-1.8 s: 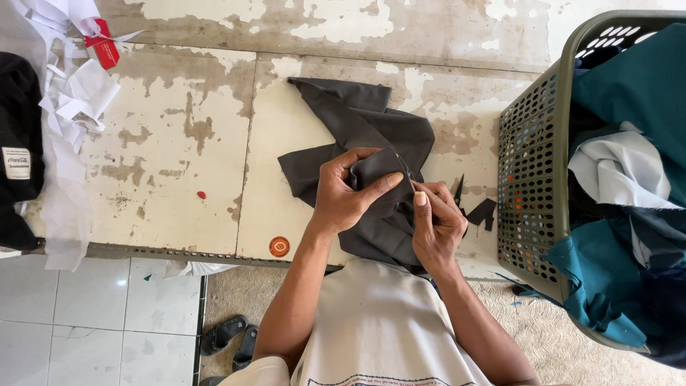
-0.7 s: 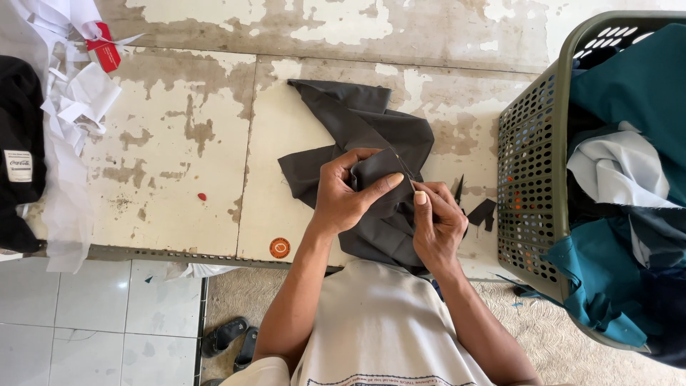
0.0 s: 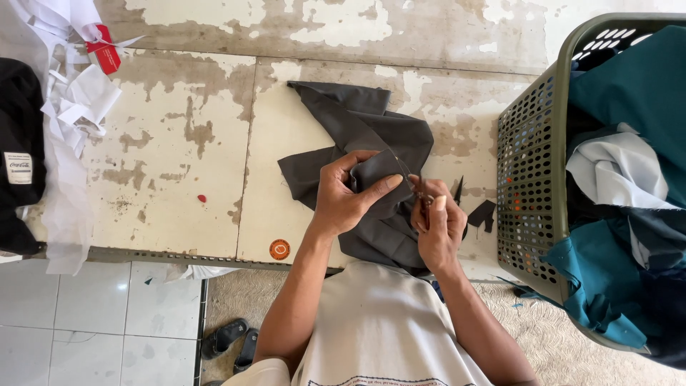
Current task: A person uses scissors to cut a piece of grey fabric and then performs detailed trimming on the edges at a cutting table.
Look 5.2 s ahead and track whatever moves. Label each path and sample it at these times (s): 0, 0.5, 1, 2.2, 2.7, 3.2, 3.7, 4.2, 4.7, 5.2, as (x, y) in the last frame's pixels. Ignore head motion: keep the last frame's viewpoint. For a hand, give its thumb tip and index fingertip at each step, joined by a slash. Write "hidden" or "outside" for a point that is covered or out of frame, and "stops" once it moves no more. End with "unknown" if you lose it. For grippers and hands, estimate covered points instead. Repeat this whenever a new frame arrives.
red thread snips: (422, 196) (423, 185) (440, 190) (433, 193) (439, 185) (444, 177) (428, 181) (433, 177) stops
left hand: (397, 181)/(387, 162) (392, 182)/(383, 171) (354, 147)/(346, 146) (391, 175)/(386, 181) (388, 172)/(382, 181) (377, 163)/(376, 178) (371, 157)/(371, 176) (392, 192)/(369, 181) (391, 192)/(366, 176) (396, 193)/(383, 168)
right hand: (441, 193)/(415, 172) (395, 201)/(400, 195) (409, 194)/(411, 193) (401, 197)/(402, 191) (408, 180)/(404, 185) (416, 170)/(409, 177) (394, 182)/(391, 191) (402, 178)/(396, 182) (415, 175)/(403, 179) (396, 179)/(391, 182)

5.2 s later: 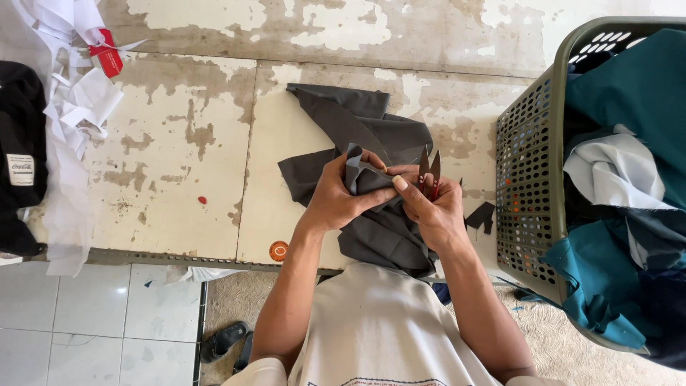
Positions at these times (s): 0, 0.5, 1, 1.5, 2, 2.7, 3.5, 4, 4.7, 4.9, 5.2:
red thread snips: (429, 175) (422, 199) (410, 197) stops
left hand: (395, 193)/(382, 168) (386, 185)/(378, 159) (391, 193)/(386, 181) stops
right hand: (395, 178)/(390, 182) (424, 202)/(414, 186) (416, 200)/(407, 187) (412, 196)/(402, 184) (411, 195)/(401, 183) stops

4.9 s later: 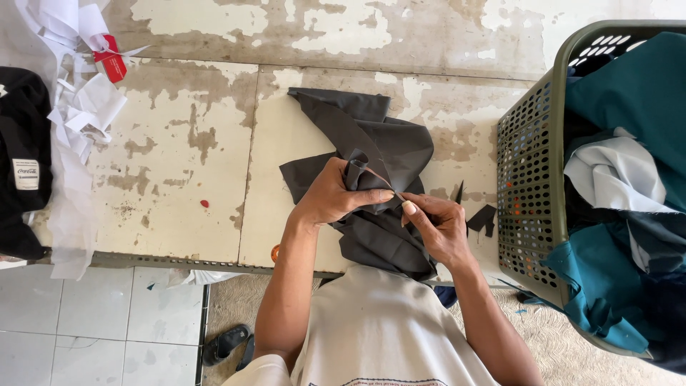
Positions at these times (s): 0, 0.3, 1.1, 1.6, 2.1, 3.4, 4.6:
red thread snips: (405, 200) (405, 200) (403, 201) (410, 205) (413, 191) (438, 192) (432, 189)
left hand: (389, 198)/(387, 190) (389, 198)/(387, 191) (390, 199)/(388, 190) (390, 199)/(387, 190) (395, 200)/(393, 189) (388, 185)/(374, 204) (395, 179)/(397, 173)
right hand: (408, 202)/(399, 190) (407, 199)/(398, 189) (406, 201)/(398, 189) (419, 197)/(400, 193) (390, 206)/(389, 188) (406, 198)/(411, 187) (408, 191)/(408, 192)

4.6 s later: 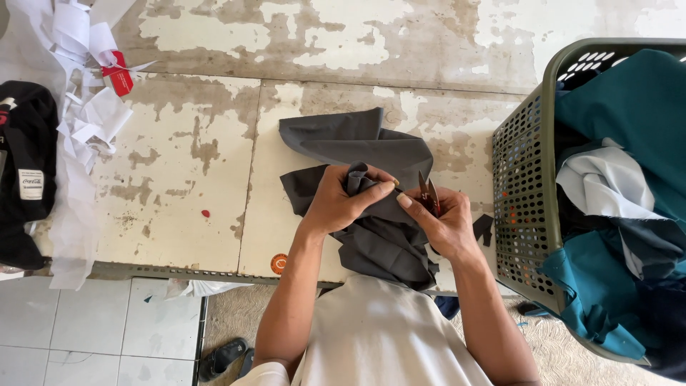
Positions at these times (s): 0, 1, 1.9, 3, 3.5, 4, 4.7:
dark grey fabric: (372, 198) (371, 197) (369, 193) (368, 190) (366, 188) (366, 190) (345, 206)
red thread snips: (429, 196) (435, 185) (436, 179) (413, 188) (429, 178) (426, 178) (449, 195)
left hand: (393, 186)/(394, 180) (403, 219)/(399, 192) (392, 191)/(397, 189) (384, 200)/(381, 178) (357, 221)/(297, 213) (379, 229)/(367, 236) (297, 221)/(297, 224)
right hand: (406, 198)/(405, 199) (411, 183)/(408, 192) (403, 190)/(409, 170) (386, 200)/(403, 212) (407, 178)/(409, 176) (408, 175)/(409, 173) (414, 191)/(432, 209)

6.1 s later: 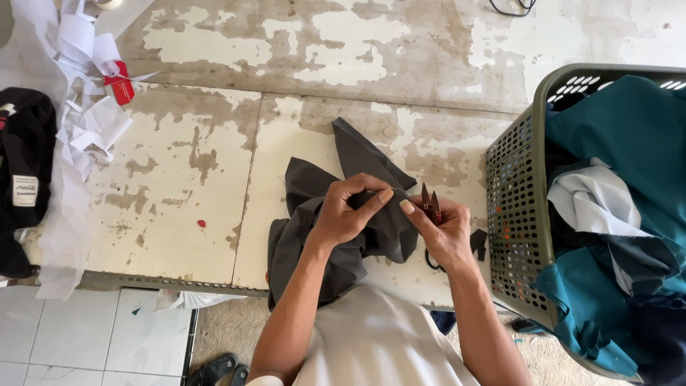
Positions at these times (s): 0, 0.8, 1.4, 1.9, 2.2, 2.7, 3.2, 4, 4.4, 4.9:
red thread snips: (431, 205) (433, 198) (436, 189) (436, 181) (435, 175) (432, 171) (419, 195) (410, 195) (411, 189) (406, 194)
left hand: (390, 189)/(396, 189) (400, 215)/(398, 203) (391, 198)/(395, 199) (381, 179)/(381, 207) (370, 178)/(371, 202) (394, 215)/(366, 201) (379, 201)/(351, 190) (384, 204)/(364, 195) (382, 208)/(377, 186) (379, 203)/(379, 182)
right hand: (406, 204)/(409, 204) (407, 196)/(408, 200) (417, 186)/(413, 191) (412, 175)/(407, 184) (415, 171)/(407, 181) (410, 167)/(404, 175) (393, 196)/(394, 201) (387, 193)/(385, 197) (391, 193)/(388, 197) (381, 205)/(384, 202)

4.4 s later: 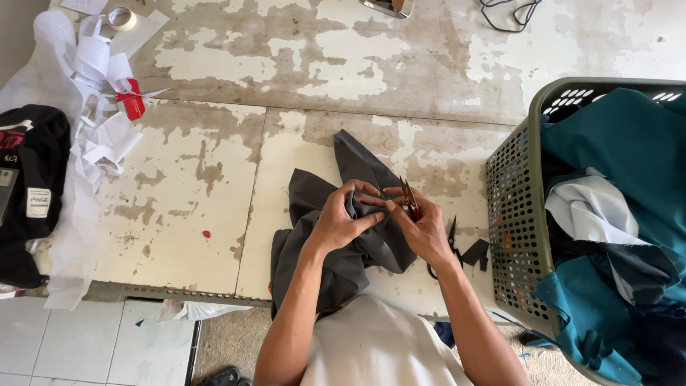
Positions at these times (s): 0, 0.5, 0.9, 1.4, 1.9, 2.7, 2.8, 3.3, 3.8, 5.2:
red thread snips: (409, 199) (405, 204) (406, 204) (411, 196) (404, 200) (413, 189) (414, 189) (415, 188) (405, 197) (416, 184)
left hand: (381, 217)/(376, 197) (378, 213)/(378, 193) (381, 214)/(383, 189) (378, 209)/(379, 187) (377, 209)/(378, 180) (378, 213)/(378, 201) (378, 212)/(376, 205) (378, 217)/(374, 214) (378, 219)/(367, 218) (395, 216)/(384, 189)
right hand: (390, 204)/(387, 207) (381, 215)/(384, 212) (382, 205)/(382, 207) (393, 198)/(391, 202) (379, 208)/(379, 202) (391, 195)/(394, 196) (391, 192)/(393, 195) (396, 192)/(398, 187) (383, 215)/(380, 190) (387, 196)/(391, 180)

